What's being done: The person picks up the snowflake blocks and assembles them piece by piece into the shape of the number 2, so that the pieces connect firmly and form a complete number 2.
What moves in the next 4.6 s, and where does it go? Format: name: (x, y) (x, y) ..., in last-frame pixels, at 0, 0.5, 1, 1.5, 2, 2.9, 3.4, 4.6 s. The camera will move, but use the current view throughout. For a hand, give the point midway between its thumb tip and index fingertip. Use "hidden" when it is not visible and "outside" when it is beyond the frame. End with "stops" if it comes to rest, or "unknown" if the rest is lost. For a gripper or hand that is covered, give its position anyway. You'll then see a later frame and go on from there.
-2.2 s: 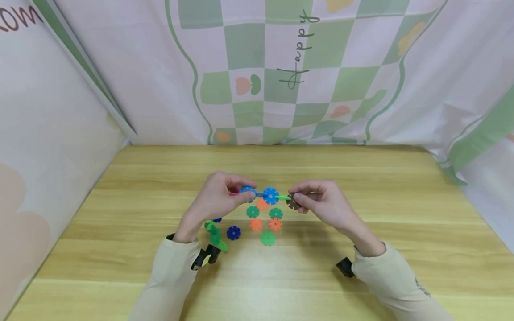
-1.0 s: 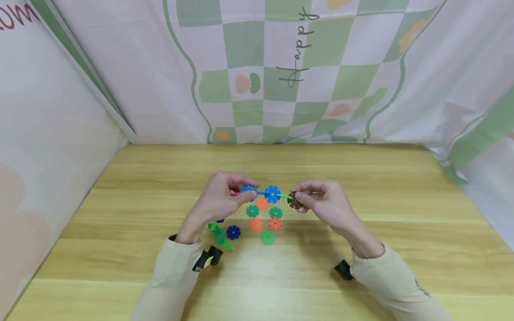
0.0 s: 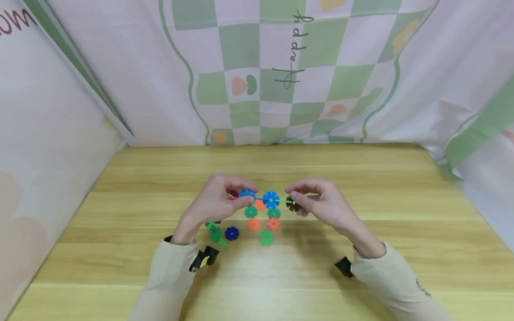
multicolored snowflake block chain: (248, 196) (252, 206) (259, 208) (264, 201) (274, 186) (268, 176) (269, 173) (255, 168)
left hand: (267, 198) (273, 207) (277, 207) (269, 193) (253, 187) (288, 200) (285, 197) (275, 199)
right hand: (300, 196) (291, 210) (292, 213) (297, 207) (305, 192) (294, 192) (289, 196) (284, 225)

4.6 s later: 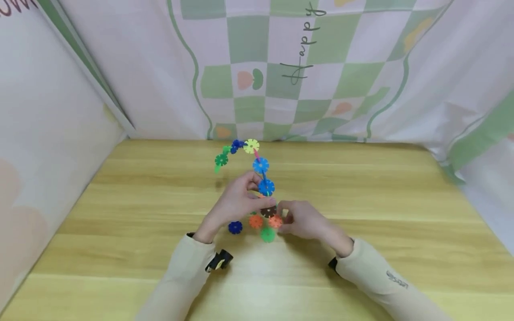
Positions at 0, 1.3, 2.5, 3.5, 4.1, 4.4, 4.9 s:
multicolored snowflake block chain: (261, 165) (252, 163) (251, 160) (253, 158) (255, 155) (253, 155) (249, 154)
orange snowflake block: (275, 221) (281, 202) (279, 198) (275, 203) (276, 200) (276, 198) (272, 196)
left hand: (281, 196) (276, 182) (278, 188) (278, 187) (279, 185) (279, 183) (273, 181)
right hand: (288, 223) (293, 199) (289, 201) (288, 203) (286, 200) (288, 197) (288, 210)

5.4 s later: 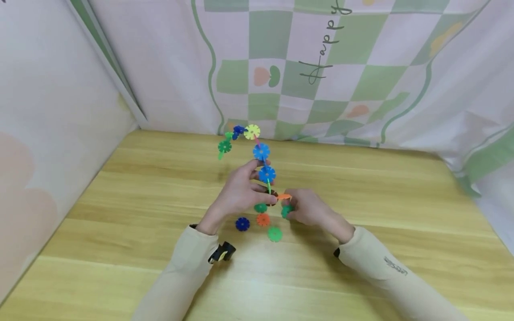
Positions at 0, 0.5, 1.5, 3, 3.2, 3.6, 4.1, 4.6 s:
orange snowflake block: (284, 197) (275, 197) (278, 198) (276, 194) (276, 194) (277, 193) (276, 192) (273, 189)
green snowflake block: (287, 211) (295, 195) (292, 198) (287, 194) (288, 193) (288, 193) (288, 192) (285, 188)
light green snowflake block: (275, 235) (275, 235) (275, 235) (275, 235) (273, 232) (274, 232) (279, 230) (300, 186)
left hand: (285, 181) (281, 183) (283, 190) (280, 180) (280, 179) (280, 178) (280, 179) (275, 174)
right hand: (296, 211) (306, 193) (302, 194) (285, 229) (285, 231) (284, 231) (289, 225) (309, 184)

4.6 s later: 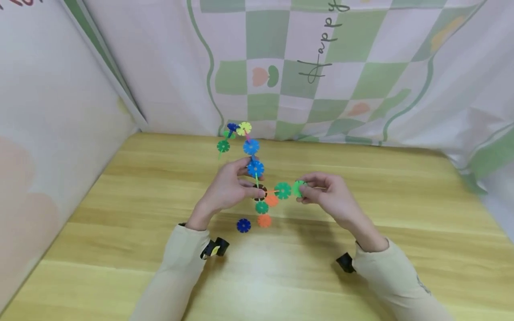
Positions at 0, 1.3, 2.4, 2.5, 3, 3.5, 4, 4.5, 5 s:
right hand: (308, 185) (309, 187) (307, 192) (306, 193) (307, 192) (305, 193) (304, 192) (303, 196) (281, 221)

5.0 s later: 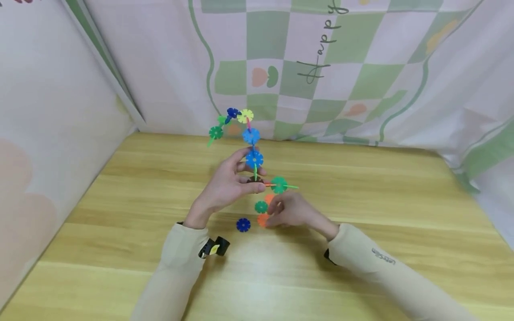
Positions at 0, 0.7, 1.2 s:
orange snowflake block: (263, 220) (272, 212) (298, 184)
right hand: (278, 219) (285, 210) (306, 184)

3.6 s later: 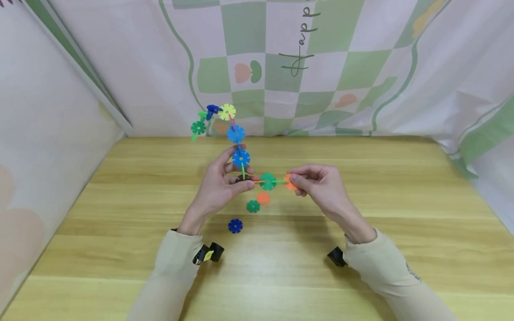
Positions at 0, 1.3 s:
multicolored snowflake block chain: (236, 134) (220, 131)
green snowflake block: (268, 182) (263, 172)
light green snowflake block: (279, 182) (275, 172)
orange snowflake block: (291, 182) (286, 170)

